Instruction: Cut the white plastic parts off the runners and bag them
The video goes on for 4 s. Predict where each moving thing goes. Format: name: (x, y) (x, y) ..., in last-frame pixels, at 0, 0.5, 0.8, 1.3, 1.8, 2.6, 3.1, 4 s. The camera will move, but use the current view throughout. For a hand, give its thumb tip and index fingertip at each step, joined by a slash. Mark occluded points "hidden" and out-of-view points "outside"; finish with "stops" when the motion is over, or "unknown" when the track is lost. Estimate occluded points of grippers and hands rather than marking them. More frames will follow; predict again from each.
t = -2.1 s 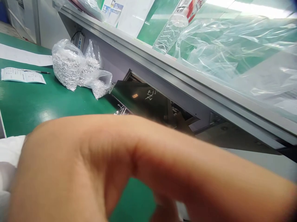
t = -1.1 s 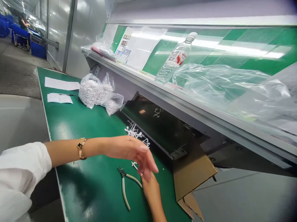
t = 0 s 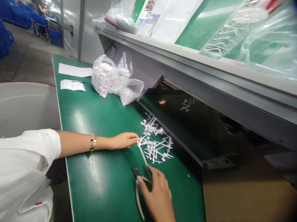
cutting pliers with pale handles: (139, 185) (139, 185) (139, 185) (141, 189) (142, 190) (151, 174) (155, 171) (150, 171)
branched white plastic runner: hidden hidden hidden (148, 127) (142, 123) (146, 159) (145, 159) (143, 164)
square white plastic part: hidden hidden hidden hidden hidden (148, 173) (150, 174) (148, 179)
round white plastic part: hidden hidden hidden hidden hidden (149, 150) (149, 150) (151, 156)
left hand: (141, 139)/(137, 143) (66, 91)/(64, 91) (56, 96)/(57, 94) (145, 139)/(141, 134) (133, 122)/(133, 122) (147, 144)/(143, 149) (146, 144)/(144, 149) (150, 149)/(150, 156)

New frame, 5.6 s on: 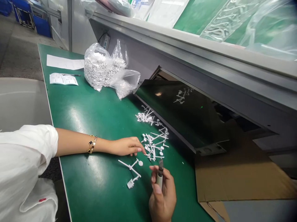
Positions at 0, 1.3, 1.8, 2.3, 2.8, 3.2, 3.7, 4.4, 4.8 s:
cutting pliers with pale handles: (160, 175) (157, 166) (158, 166) (146, 163) (146, 162) (145, 163) (145, 162) (144, 162) (142, 164)
branched white plastic runner: (131, 168) (132, 163) (143, 142) (145, 139) (144, 136) (143, 137) (143, 136) (142, 137) (138, 136)
square white plastic part: (130, 184) (141, 165) hidden hidden hidden hidden hidden hidden hidden
round white plastic part: (141, 163) (124, 156) (132, 150) (139, 145) (139, 144) hidden hidden hidden hidden
left hand: (141, 150)/(145, 156) (122, 161)/(127, 165) (133, 150)/(135, 149) (139, 149)/(141, 145) (140, 148)/(140, 145) (139, 149)/(140, 146) (139, 146)/(140, 143) (139, 148)/(138, 145) (134, 148)/(133, 145)
right hand: (156, 181)/(154, 167) (155, 169)/(156, 162) (152, 168)/(154, 162) (143, 165)/(146, 160) (142, 165)/(144, 160) (142, 166)/(143, 160) (142, 165)/(143, 160) (143, 166)/(142, 161) (139, 166)/(139, 163)

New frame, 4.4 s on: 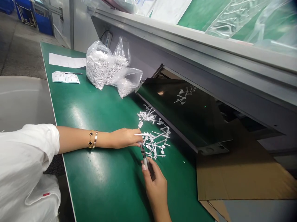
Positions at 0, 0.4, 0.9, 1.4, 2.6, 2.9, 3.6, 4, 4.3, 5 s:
cutting pliers with pale handles: (145, 160) (143, 162) (150, 160) (131, 162) (139, 160) (139, 160) (140, 160) (140, 161) (140, 162) (142, 163)
branched white plastic runner: (143, 136) (140, 135) (145, 146) (139, 144) (145, 150) (146, 150) (144, 149) (144, 150) (145, 150) (142, 150)
left hand: (140, 146)/(140, 143) (135, 146)/(134, 143) (131, 132)/(133, 135) (138, 132)/(134, 137) (140, 137)/(134, 146) (139, 136)/(134, 145) (138, 136)/(134, 146) (138, 138)/(134, 147) (138, 138)/(134, 148) (135, 138)/(135, 140)
right hand: (144, 163)/(143, 160) (140, 164)/(140, 161) (146, 163)/(148, 158) (132, 166)/(132, 158) (135, 164)/(142, 160) (136, 164)/(143, 160) (137, 164)/(143, 159) (136, 164)/(141, 158) (137, 164)/(140, 159) (138, 165)/(145, 160)

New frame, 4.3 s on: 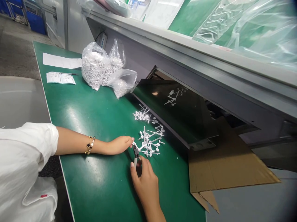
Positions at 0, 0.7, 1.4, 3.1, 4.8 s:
square white plastic part: (134, 143) (131, 139) (126, 135) hidden hidden
left hand: (134, 137)/(130, 147) (131, 137)/(131, 139) (129, 129)/(133, 129) unknown

